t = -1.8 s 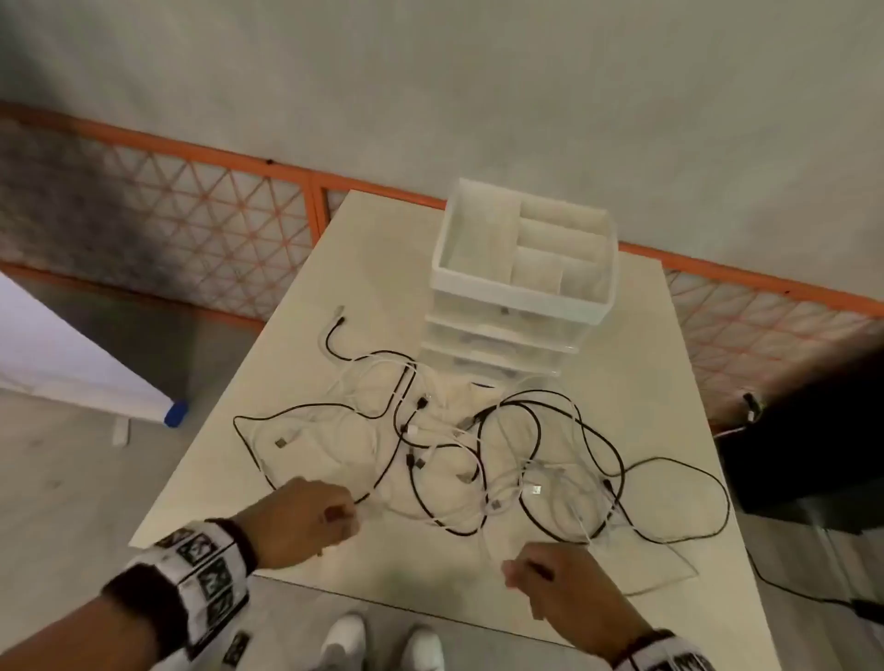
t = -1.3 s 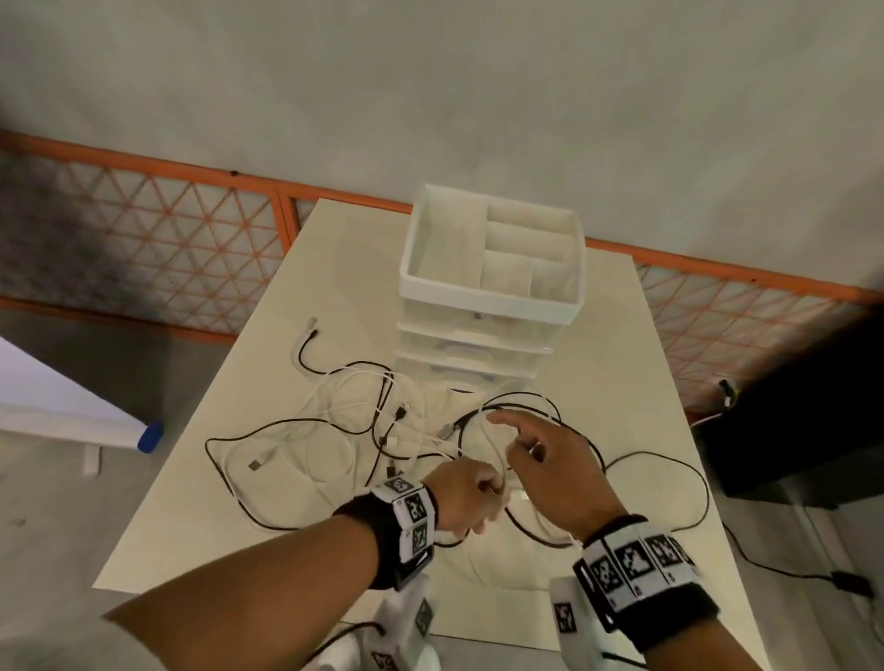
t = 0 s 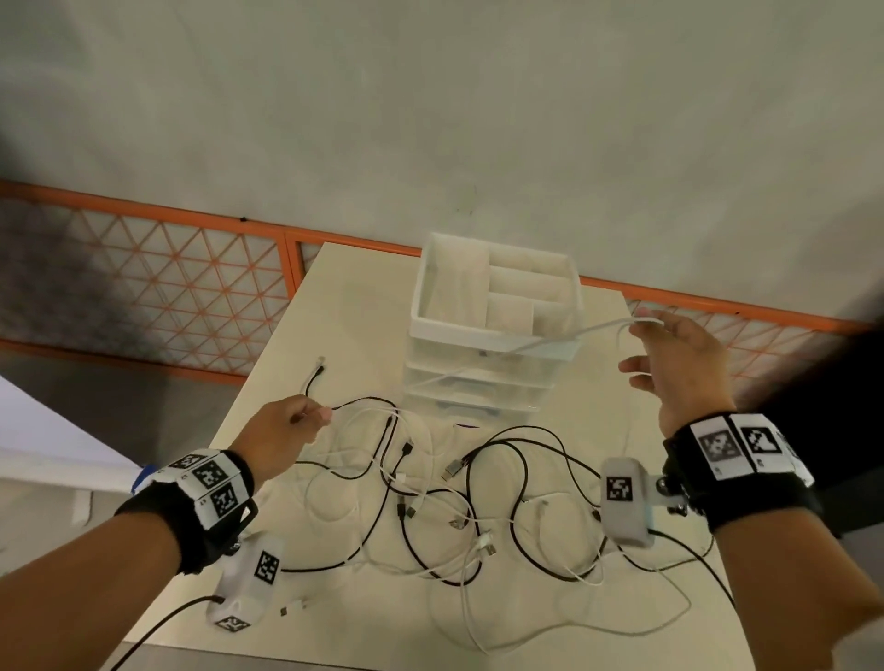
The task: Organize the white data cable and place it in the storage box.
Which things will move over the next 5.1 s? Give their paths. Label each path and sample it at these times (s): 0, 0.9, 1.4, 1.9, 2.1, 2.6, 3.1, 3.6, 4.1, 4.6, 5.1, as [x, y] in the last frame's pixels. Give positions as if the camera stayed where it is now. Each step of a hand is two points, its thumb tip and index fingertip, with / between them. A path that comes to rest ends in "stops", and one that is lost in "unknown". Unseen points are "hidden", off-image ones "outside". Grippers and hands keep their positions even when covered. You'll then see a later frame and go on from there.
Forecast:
white data cable: [504, 356] [479, 472] [434, 513] [420, 432] [413, 448] [462, 390] [563, 364] [548, 363] [614, 372] [586, 347] [557, 392]
left hand: [329, 409]/[328, 426] [447, 471]/[448, 482] [377, 448]/[379, 467] [327, 429]/[337, 443] [356, 393]/[364, 407] [398, 331]/[389, 350] [394, 344]/[403, 370] [378, 341]/[394, 362] [534, 423]/[539, 442] [457, 410]/[470, 425] [476, 365]/[482, 391]
right hand: [639, 319]/[636, 312] [504, 472]/[511, 488] [441, 598]/[496, 611] [522, 405]/[504, 416] [449, 446]/[438, 466] [557, 439]/[558, 450] [679, 295]/[664, 290] [653, 329]/[654, 369] [685, 254]/[667, 294] [693, 256]/[669, 269] [624, 387]/[606, 354]

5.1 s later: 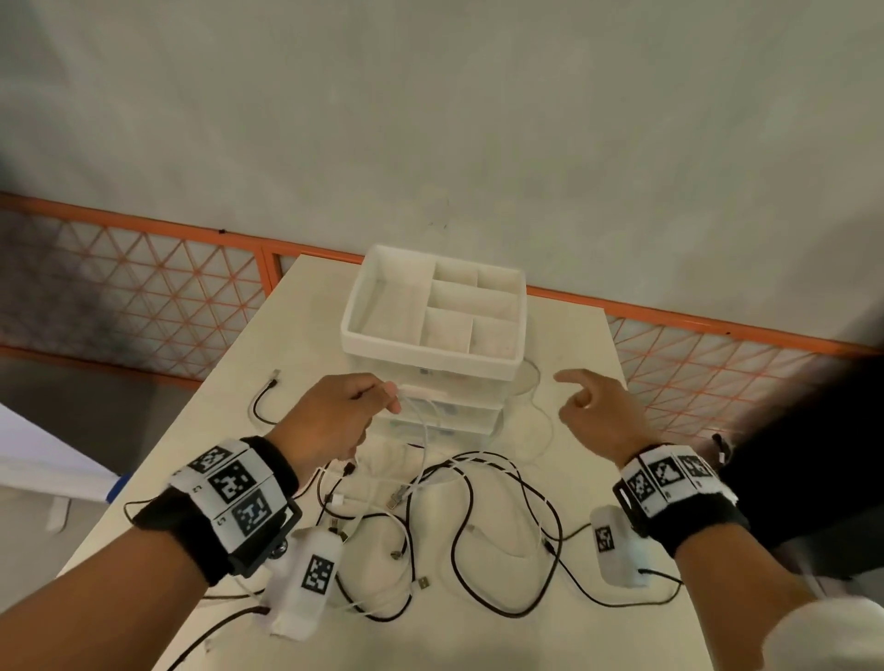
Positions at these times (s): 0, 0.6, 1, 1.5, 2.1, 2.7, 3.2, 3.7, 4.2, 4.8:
white data cable: [477, 415] [483, 438] [469, 469] [428, 425] [425, 438] [467, 365] [441, 368] [457, 381] [480, 354] [449, 463]
left hand: [390, 384]/[396, 412] [394, 472]/[405, 499] [386, 472]/[381, 503] [352, 412]/[362, 428] [367, 431]/[368, 450] [334, 405]/[339, 416] [341, 403]/[362, 419] [422, 349]/[442, 378] [343, 390]/[362, 396] [370, 457]/[378, 459]
right hand: [568, 410]/[552, 374] [552, 386]/[558, 379] [534, 462]/[551, 425] [431, 540]/[424, 513] [405, 521]/[401, 528] [616, 310]/[601, 343] [586, 323]/[575, 309] [435, 417]/[448, 425] [585, 305]/[577, 306] [560, 470]/[545, 429]

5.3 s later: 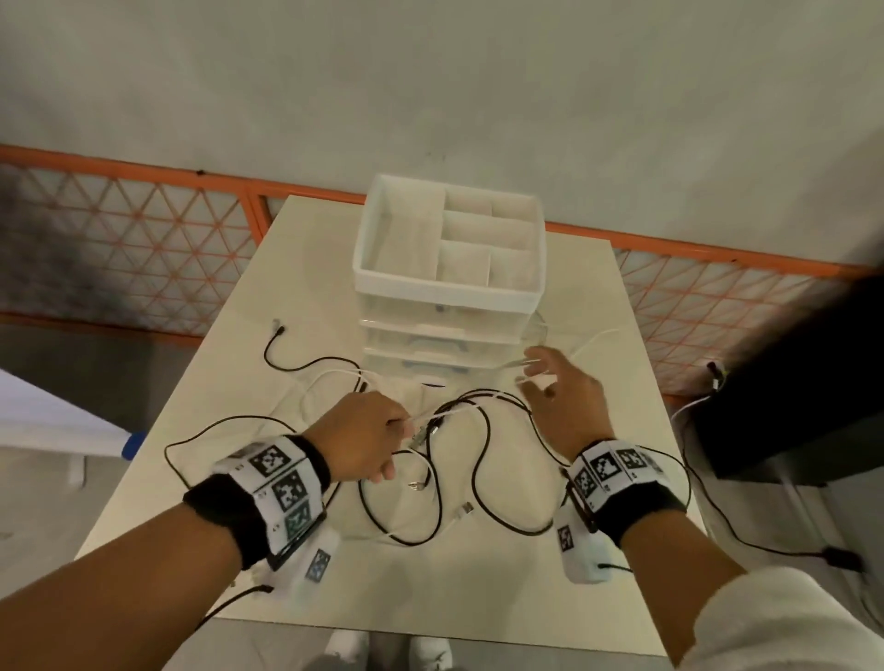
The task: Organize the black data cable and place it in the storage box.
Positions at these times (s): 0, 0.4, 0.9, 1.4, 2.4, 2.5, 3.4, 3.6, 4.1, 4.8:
white data cable: [477, 392] [450, 360] [455, 278] [541, 366] [480, 366] [482, 366] [429, 338] [426, 333] [488, 346] [461, 397]
thick black data cable: [481, 457] [483, 449] [465, 327] [517, 308] [542, 336] [547, 329] [528, 287] [478, 356] [495, 341] [495, 398]
thin black data cable: [311, 365] [311, 365] [311, 365] [311, 365] [311, 365] [311, 365] [311, 365] [311, 365] [311, 365] [427, 425]
left hand: [402, 423]/[413, 442] [370, 371]/[364, 397] [410, 288]/[421, 304] [497, 307]/[511, 327] [422, 345]/[434, 365] [426, 352]/[434, 375] [366, 297]/[364, 326] [363, 294]/[359, 325] [431, 275]/[439, 336] [404, 371]/[380, 396]
right hand: [518, 380]/[523, 353] [497, 496]/[503, 495] [501, 290]/[493, 306] [543, 225]/[515, 186] [552, 283]/[553, 299] [561, 273]/[564, 294] [621, 205]/[618, 197] [596, 386]/[569, 345] [485, 426]/[503, 434] [482, 479]/[466, 470]

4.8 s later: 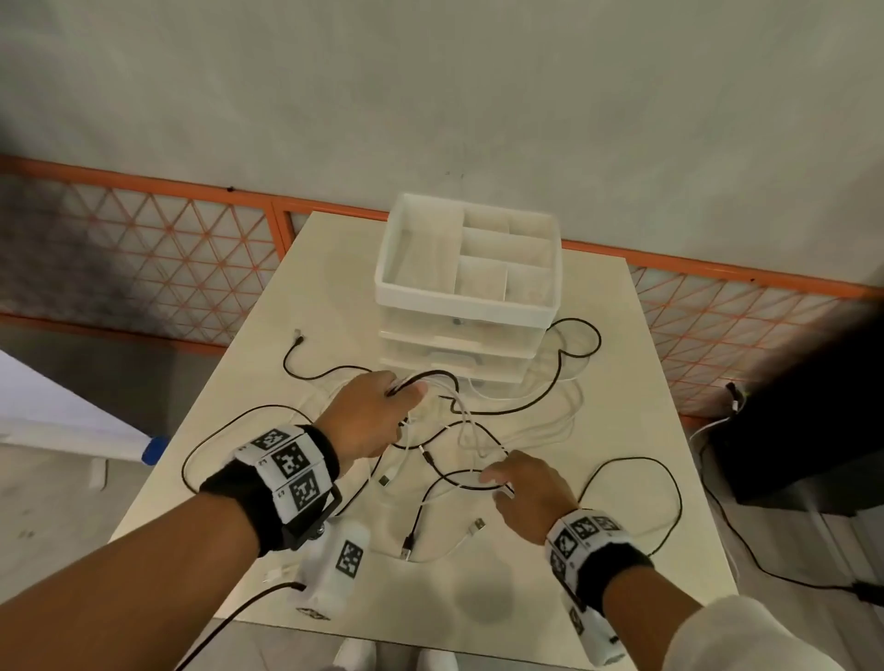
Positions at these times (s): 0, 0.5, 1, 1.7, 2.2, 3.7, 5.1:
white data cable: [477, 408] [473, 382] [490, 383] [438, 347] [432, 365] [481, 394] [468, 408]
thick black data cable: [511, 408] [508, 390] [485, 375] [465, 374] [484, 398] [481, 387] [463, 387]
thin black data cable: [442, 436] [458, 417] [503, 340] [481, 334] [535, 241] [483, 400] [484, 359]
white data cable: hidden [393, 472] [393, 472] [393, 472] [393, 472] [393, 472] [530, 390]
left hand: [421, 381]/[398, 405] [412, 355]/[412, 382] [440, 336]/[438, 369] [352, 266]/[344, 279] [393, 298]/[383, 330] [399, 428]/[362, 453] [381, 353]/[371, 370]
right hand: [495, 492]/[479, 482] [484, 410]/[476, 413] [504, 337]/[508, 354] [572, 413]/[574, 425] [626, 317]/[623, 285] [568, 369]/[565, 346] [613, 339]/[602, 342]

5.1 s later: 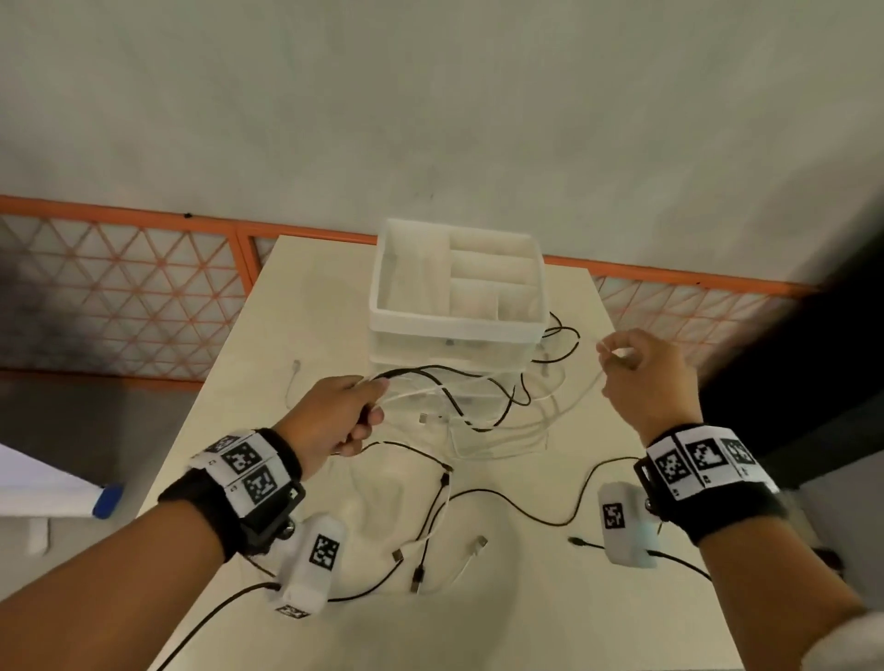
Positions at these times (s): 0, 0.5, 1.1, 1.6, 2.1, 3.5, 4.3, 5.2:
white data cable: [477, 429] [489, 378] [487, 362] [507, 394] [497, 364] [498, 380] [452, 440] [411, 441]
thick black data cable: [470, 408] [497, 398] [502, 388] [514, 387] [518, 376] [501, 386] [451, 437] [418, 430]
thin black data cable: [490, 380] [499, 353] [520, 359] [539, 365] [539, 350] [504, 390] [455, 432] [430, 410]
white data cable: [546, 408] [538, 393] [581, 381] [566, 252] [565, 294] [524, 377] [464, 445] hidden
thin white data cable: [291, 387] [291, 387] [291, 387] [291, 387] [291, 387] [291, 387] [291, 387] [407, 455]
left hand: [385, 381]/[377, 399] [448, 338]/[459, 349] [442, 314]/[456, 334] [459, 349]/[462, 380] [465, 331]/[458, 343] [468, 432]/[424, 458] [427, 464]/[426, 486] [386, 436]/[380, 458]
right hand: [604, 351]/[595, 355] [542, 392]/[523, 395] [553, 328]/[537, 347] [596, 253]/[581, 268] [571, 329]/[581, 348] [554, 360]/[551, 350] [472, 428]/[473, 415] [459, 459]/[454, 449]

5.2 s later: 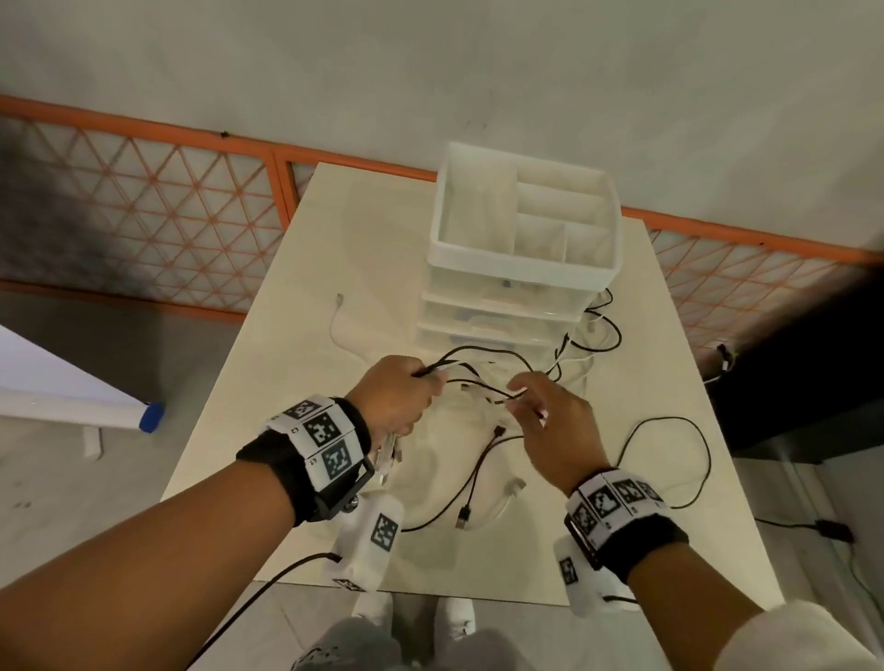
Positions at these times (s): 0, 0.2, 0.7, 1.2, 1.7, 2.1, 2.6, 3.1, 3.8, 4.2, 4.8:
white data cable: [470, 380] [481, 363] [523, 317] [549, 308] [542, 293] [538, 306] [533, 279] [524, 310] [548, 311] [577, 302] [520, 405]
thick black data cable: [477, 371] [491, 374] [532, 335] [546, 330] [540, 327] [529, 335] [524, 316] [516, 345] [533, 341] [591, 313] [519, 396]
thin black data cable: [490, 351] [503, 332] [556, 295] [576, 305] [563, 320] [558, 339] [553, 331] [536, 379] [553, 374] [597, 369] [540, 396]
thin white data cable: [463, 394] [491, 388] [555, 376] [587, 291] [597, 244] [644, 216] [600, 253] [660, 211] [600, 258] [594, 298] [549, 410]
left hand: [443, 374]/[437, 395] [443, 351]/[445, 365] [509, 298]/[514, 317] [507, 260]/[486, 294] [466, 232]/[460, 261] [463, 255]/[460, 284] [440, 208]/[445, 239] [449, 266]/[443, 293] [478, 268]/[473, 296] [558, 258]/[544, 312] [459, 415]/[469, 424]
right hand: [512, 403]/[508, 393] [532, 389]/[521, 380] [528, 381]/[525, 380] [633, 307]/[613, 312] [676, 275]/[681, 290] [748, 164]/[735, 175] [685, 312]/[680, 322] [783, 125]/[750, 156] [646, 342]/[645, 283] [571, 331]/[574, 262] [572, 418]/[573, 365]

